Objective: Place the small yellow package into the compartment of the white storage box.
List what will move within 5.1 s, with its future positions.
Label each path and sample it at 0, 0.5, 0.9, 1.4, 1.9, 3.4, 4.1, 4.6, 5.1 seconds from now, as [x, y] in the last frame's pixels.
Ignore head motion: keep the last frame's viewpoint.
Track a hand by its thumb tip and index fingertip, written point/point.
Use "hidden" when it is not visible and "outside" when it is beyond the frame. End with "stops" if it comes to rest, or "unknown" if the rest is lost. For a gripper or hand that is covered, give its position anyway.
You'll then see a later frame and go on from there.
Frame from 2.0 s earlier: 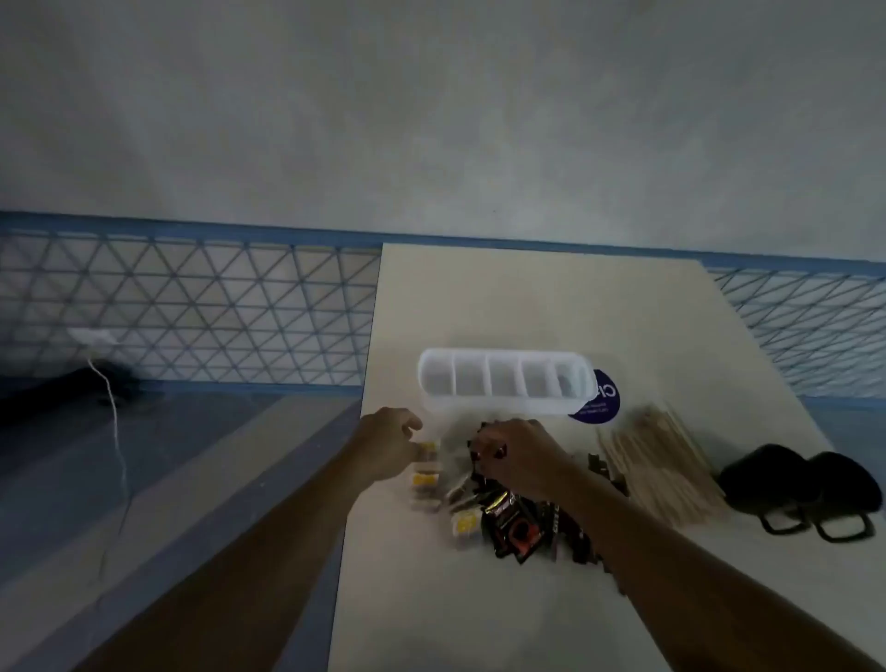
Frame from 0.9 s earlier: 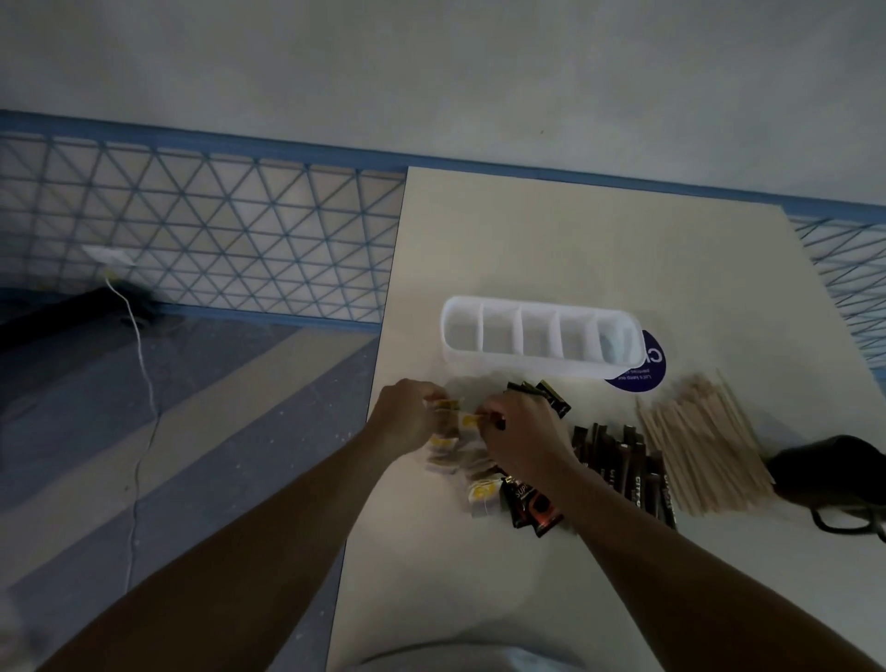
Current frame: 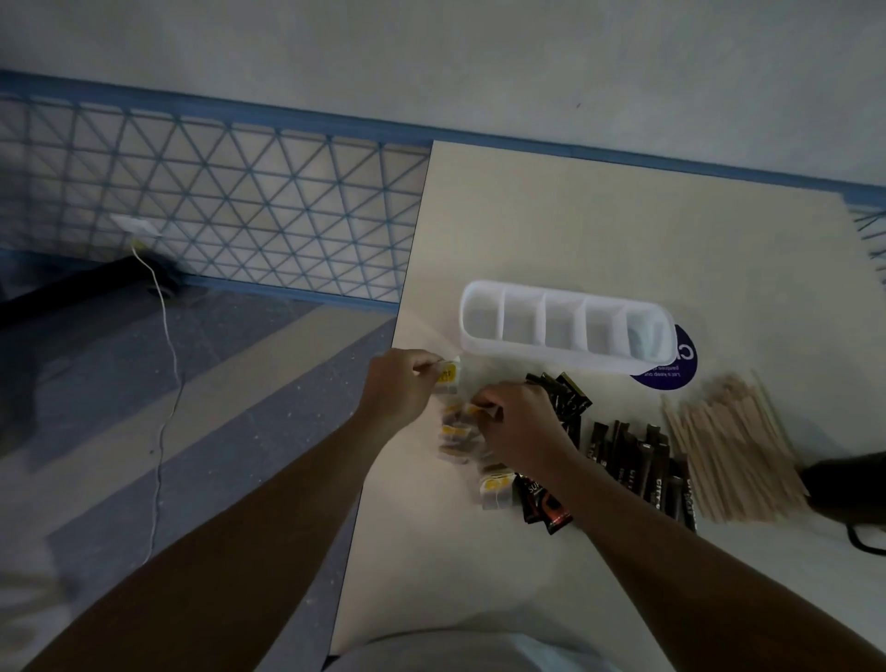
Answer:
small yellow tea packet: [447, 376] [435, 378] [443, 380] [453, 308] [488, 306] [490, 313] stops
small yellow tea packets: [471, 413] [460, 417] [456, 409] [520, 326] [517, 308] stops
small yellow tea packet: hidden hidden hidden [494, 464] [494, 464] [494, 464] [494, 464] [485, 453] [476, 442]
left hand: [443, 362]/[443, 364] [441, 379]/[437, 375] [434, 379]/[439, 383] [450, 301]/[445, 306] [483, 296]/[486, 300] [478, 298]/[494, 285] [470, 376]/[464, 366] [469, 463]/[460, 429] [444, 432]/[444, 427]
right hand: [480, 412]/[473, 412] [451, 419]/[442, 399] [451, 412]/[455, 405] [521, 318]/[519, 311] [517, 304]/[524, 310] [520, 313]/[524, 299] [509, 394]/[503, 385] [501, 466]/[493, 452] [493, 432]/[482, 434]

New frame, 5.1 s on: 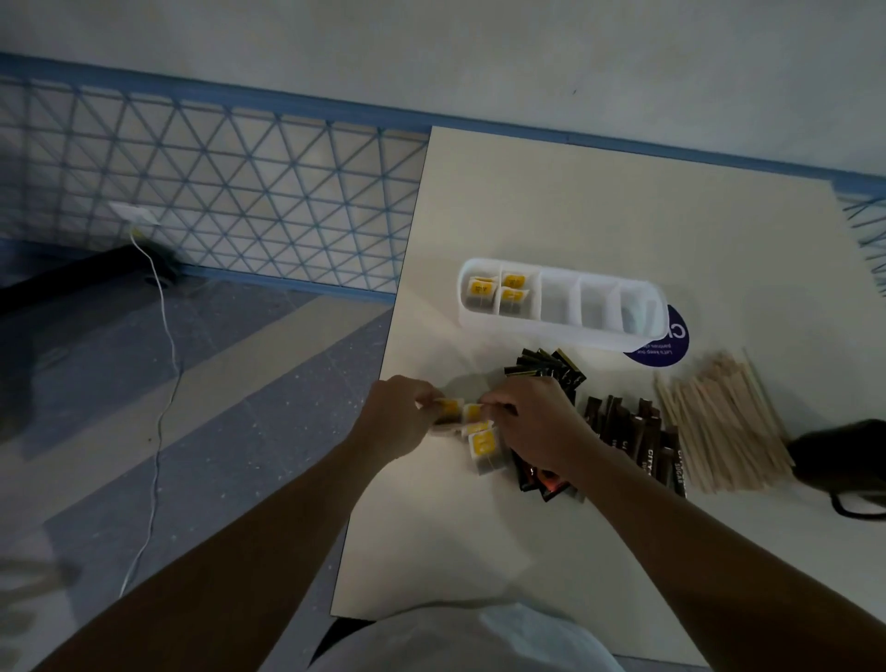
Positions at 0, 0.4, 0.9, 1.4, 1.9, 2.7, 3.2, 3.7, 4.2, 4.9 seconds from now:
small yellow tea packet: [446, 412] [435, 405] [445, 402] [459, 310] [482, 289] [487, 304] [487, 303] [484, 303] stops
small yellow tea packet: [473, 413] [478, 403] [476, 398] [500, 327] [515, 289] [511, 305] [511, 303] [515, 305] stops
small yellow tea packet: [483, 442] [483, 442] [483, 442] [483, 442] [483, 442] [483, 442] [483, 442] [483, 442] [483, 442] [432, 419]
left hand: [442, 403]/[442, 399] [457, 418]/[445, 388] [445, 393]/[440, 395] [455, 302]/[459, 297] [477, 281]/[488, 278] [474, 290]/[489, 288] [479, 288]/[488, 279] [482, 306]/[483, 288] [467, 445]/[472, 407] [425, 410]/[424, 414]
right hand: [490, 402]/[479, 405] [486, 396]/[480, 393] [483, 399]/[480, 403] [503, 323]/[508, 338] [523, 289]/[525, 296] [525, 296]/[519, 297] [525, 302]/[524, 291] [529, 307]/[524, 289] [505, 423]/[498, 407] [472, 467]/[460, 419]

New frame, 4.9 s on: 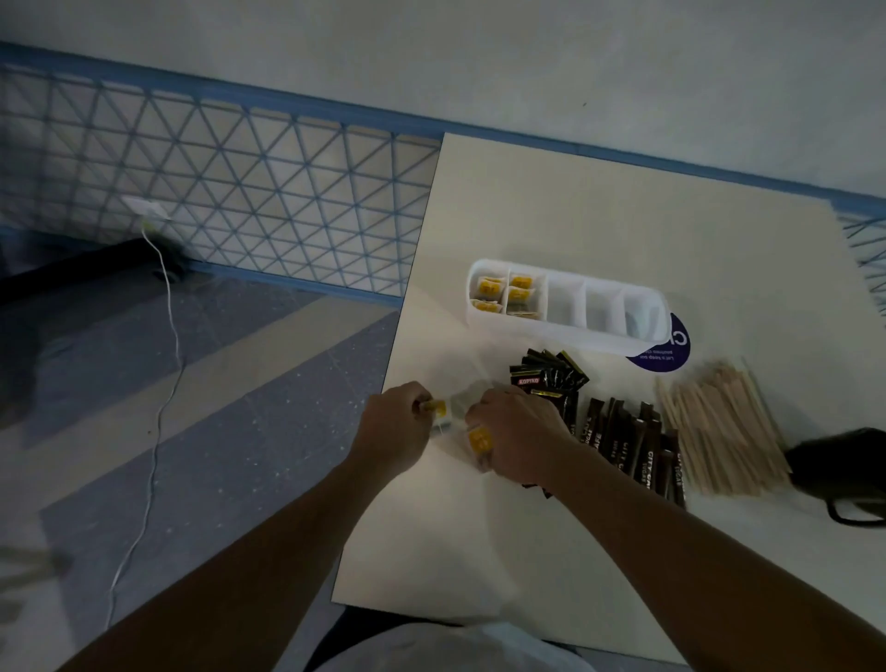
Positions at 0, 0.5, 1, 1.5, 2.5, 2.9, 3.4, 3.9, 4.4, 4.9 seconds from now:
small yellow tea packet: [438, 413] [433, 411] [475, 306] [492, 290] [496, 294] [494, 296] [493, 304] [496, 308] [496, 309] [491, 302]
small yellow tea packet: [480, 443] [483, 455] [526, 328] [539, 298] [525, 302] [524, 305] stops
left hand: [431, 404]/[429, 408] [424, 400]/[424, 407] [470, 294]/[468, 300] [488, 279]/[488, 279] [487, 288]/[494, 283] [488, 285]/[492, 282] [482, 291]/[491, 294] [492, 293]/[504, 298] [493, 295]/[498, 300] [478, 292]/[492, 278]
right hand: [475, 461]/[464, 415] [473, 456]/[481, 433] [521, 321]/[531, 318] [541, 282]/[540, 286] [528, 294]/[529, 296] [525, 297]/[526, 299] [530, 309]/[523, 307] [526, 309]/[522, 307] [531, 310]/[527, 311] [542, 303]/[534, 299]

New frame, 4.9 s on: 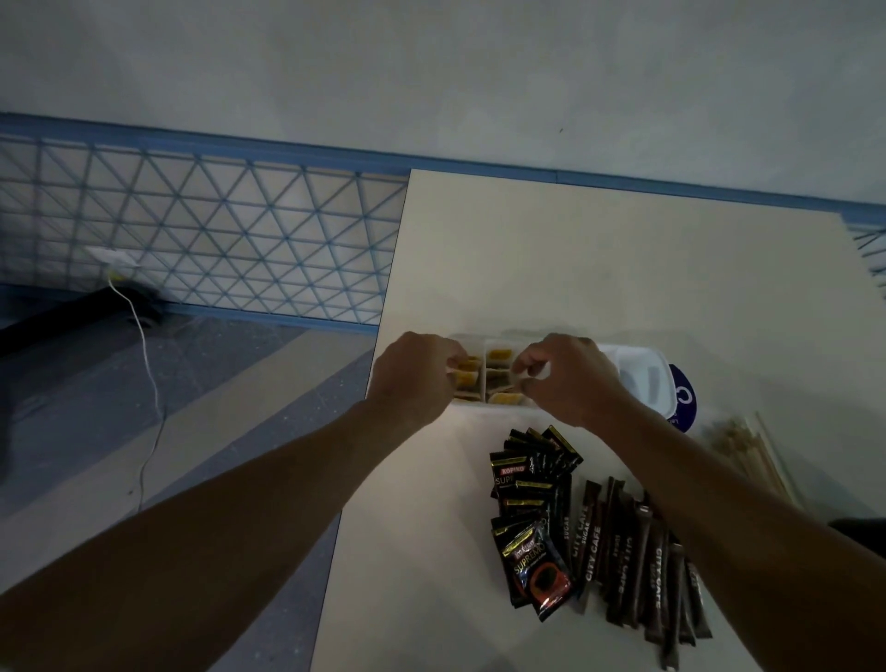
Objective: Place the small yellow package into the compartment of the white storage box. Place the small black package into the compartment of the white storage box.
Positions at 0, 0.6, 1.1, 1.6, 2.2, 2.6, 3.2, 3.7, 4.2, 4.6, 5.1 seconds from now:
bunch of black coffee sachets: [536, 568] [536, 568] [536, 568] [536, 568] [536, 568] [536, 568] [536, 572] [528, 552] [520, 526] [529, 501] [538, 473]
left hand: [448, 372]/[464, 353] [460, 357]/[471, 353] [459, 354]/[461, 343] [454, 359]/[455, 342] [448, 358]/[449, 348] [473, 390]/[479, 389] [517, 543]/[508, 511] [528, 562]/[523, 519] [524, 558]/[516, 520] [529, 549]/[521, 510] [559, 513]/[559, 487]
right hand: [522, 378]/[513, 373] [515, 364]/[512, 366] [512, 369]/[513, 360] [517, 349]/[510, 352] [532, 359]/[526, 343] [555, 393]/[546, 382] [550, 586]/[541, 500] [513, 577]/[538, 474] [517, 567]/[525, 505] [537, 523]/[534, 502] [553, 483]/[540, 432]

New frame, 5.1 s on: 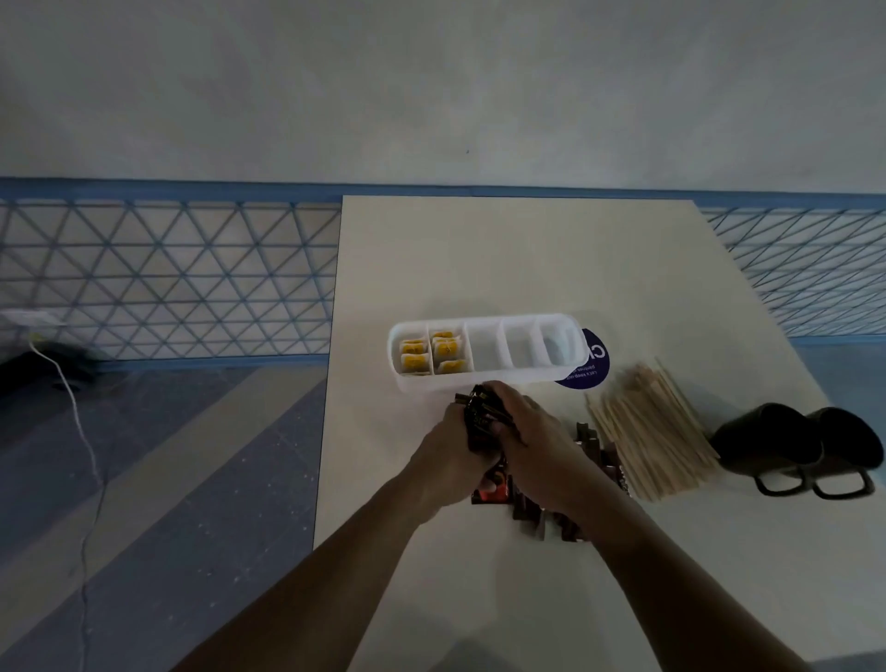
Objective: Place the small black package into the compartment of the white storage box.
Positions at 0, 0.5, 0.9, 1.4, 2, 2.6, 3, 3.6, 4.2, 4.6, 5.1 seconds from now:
bunch of black coffee sachets: [483, 416] [516, 364] [509, 325] [493, 334] [481, 337] stops
left hand: [504, 442]/[501, 424] [520, 391]/[537, 382] [506, 353]/[463, 296] [485, 369]/[451, 312] [483, 371]/[453, 318] [476, 364]/[474, 341] [479, 370]/[456, 325] [477, 369]/[469, 341] [476, 370]/[452, 326] [479, 370]/[451, 328] [485, 374]/[452, 329]
right hand: [495, 419]/[479, 382] [527, 374]/[519, 362] [529, 324]/[514, 307] [507, 328]/[493, 315] [491, 340]/[487, 318] [493, 337]/[482, 324] [476, 364]/[484, 325] [488, 331]/[478, 322] [494, 337]/[483, 329] [486, 346]/[475, 318] [486, 351]/[473, 329]

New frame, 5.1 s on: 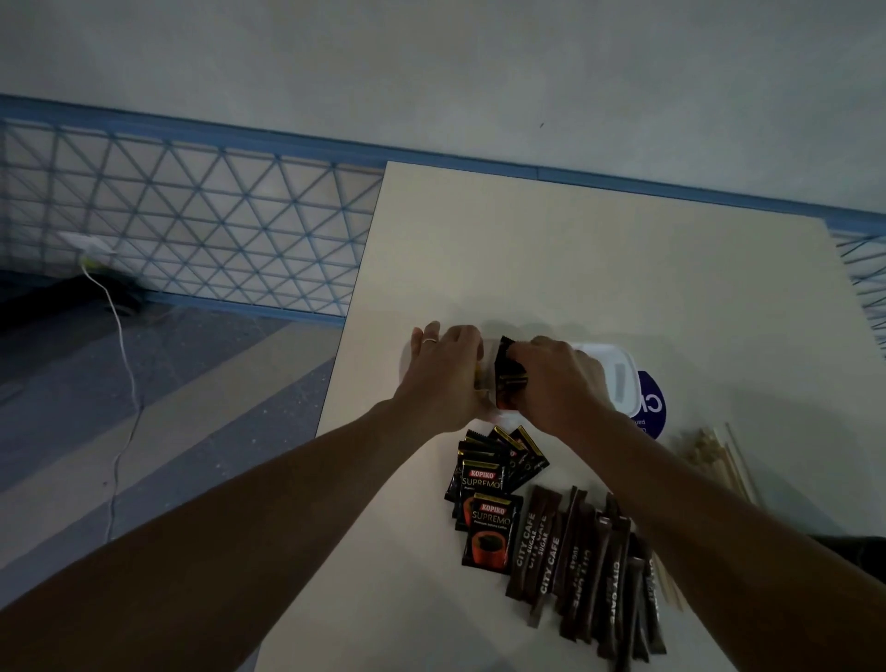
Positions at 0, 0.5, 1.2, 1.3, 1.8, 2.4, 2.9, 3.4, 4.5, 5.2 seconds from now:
bunch of black coffee sachets: [490, 478] [490, 478] [490, 478] [490, 478] [490, 478] [490, 478] [487, 472] [487, 466] [521, 405] [520, 368]
left hand: [506, 420]/[477, 355] [504, 419]/[478, 355] [502, 413]/[478, 358] [500, 409]/[477, 356] [496, 406]/[478, 348] [491, 438]/[482, 423] [471, 501]/[473, 465] [480, 507]/[477, 494] [505, 426]/[517, 430] [499, 419]/[477, 327]
right hand: [514, 387]/[504, 357] [516, 382]/[515, 328] [510, 379]/[512, 334] [509, 376]/[512, 334] [510, 372]/[513, 334] [510, 484]/[512, 429] [486, 527]/[501, 433] [481, 518]/[494, 472] [529, 436]/[536, 394] [545, 365]/[535, 336]

